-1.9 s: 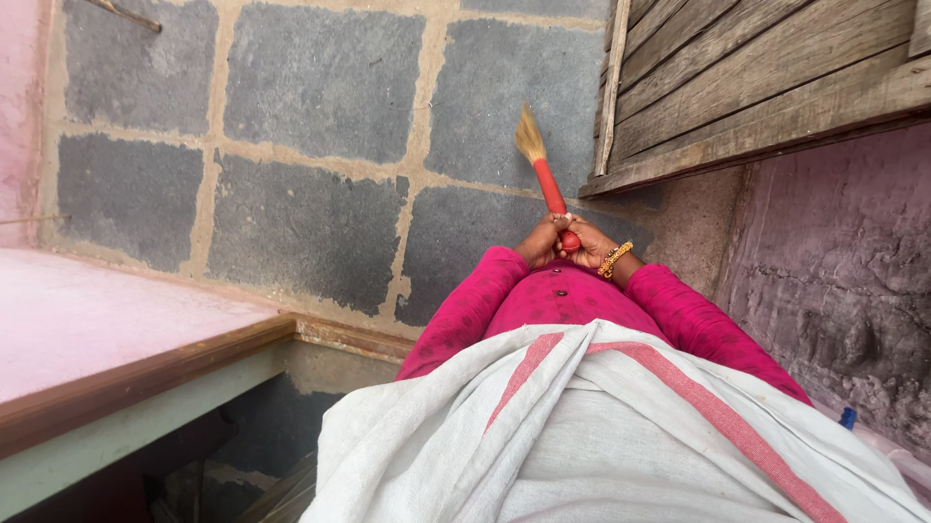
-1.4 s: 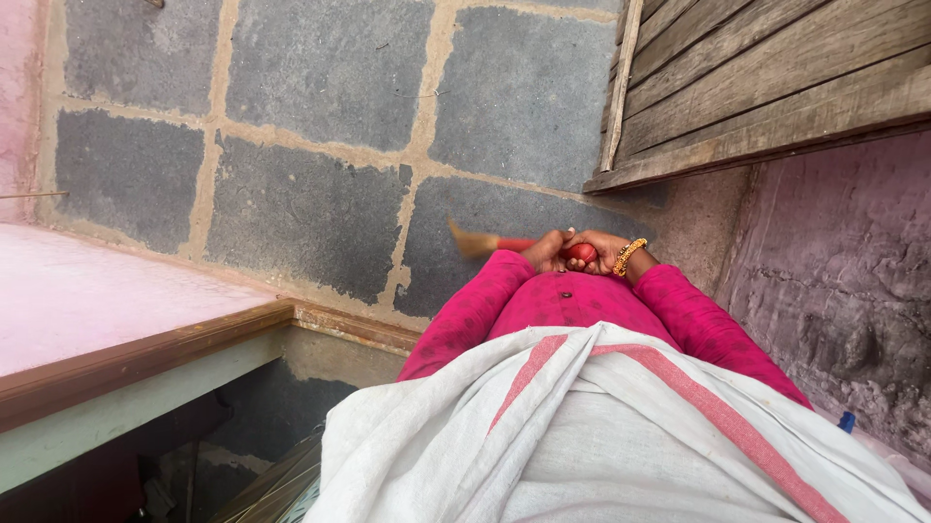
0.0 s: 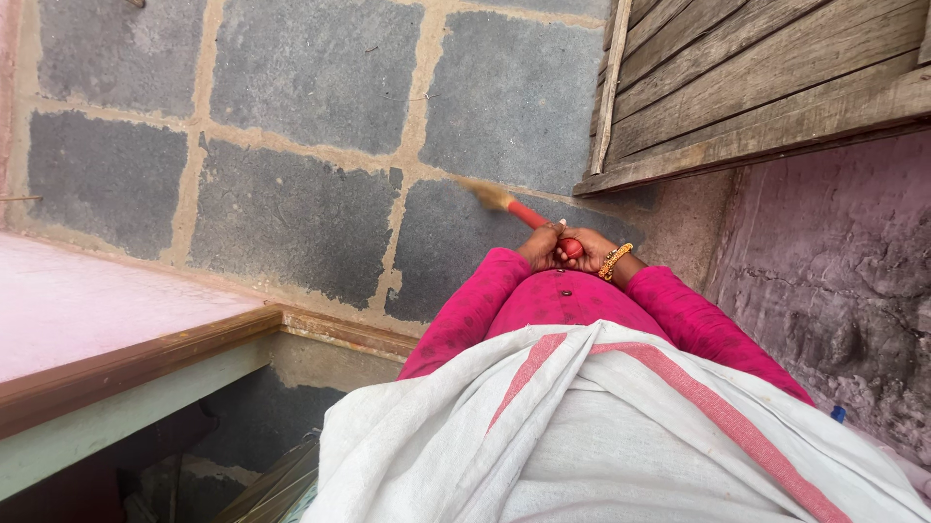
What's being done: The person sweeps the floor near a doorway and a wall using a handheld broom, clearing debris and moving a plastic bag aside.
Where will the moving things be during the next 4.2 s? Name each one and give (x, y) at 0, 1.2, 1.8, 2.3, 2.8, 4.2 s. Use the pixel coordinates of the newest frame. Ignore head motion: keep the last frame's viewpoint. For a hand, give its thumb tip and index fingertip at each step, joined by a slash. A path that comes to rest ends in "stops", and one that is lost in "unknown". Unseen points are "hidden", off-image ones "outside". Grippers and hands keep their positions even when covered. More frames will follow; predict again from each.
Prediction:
grass broom with red handle: (521, 212) (540, 177) (505, 244) (527, 166) (505, 240) (529, 195)
right hand: (554, 228)/(552, 244) (558, 227)/(554, 225) (549, 235)/(551, 248) (551, 227)/(542, 217) (550, 238)/(553, 251) (553, 240)/(546, 233)

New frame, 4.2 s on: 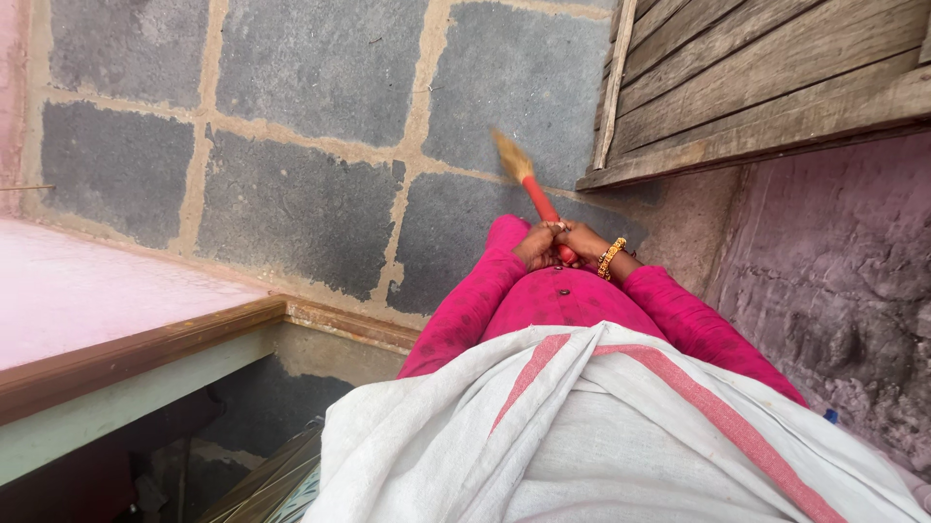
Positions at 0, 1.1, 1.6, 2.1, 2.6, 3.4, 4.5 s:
grass broom with red handle: (534, 192) (536, 169) (515, 143) (515, 190) (542, 141) (520, 214) (530, 200)
left hand: (565, 222)/(575, 228) (571, 193)/(578, 196) (571, 169)/(579, 167) (573, 192)/(585, 200) (578, 191)/(577, 186) (583, 226)/(591, 230) (584, 216)/(595, 224)
right hand: (556, 238)/(549, 230) (551, 206)/(549, 205) (563, 185)/(556, 173) (558, 203)/(558, 211) (570, 207)/(567, 186) (570, 234)/(568, 242) (574, 233)/(568, 228)

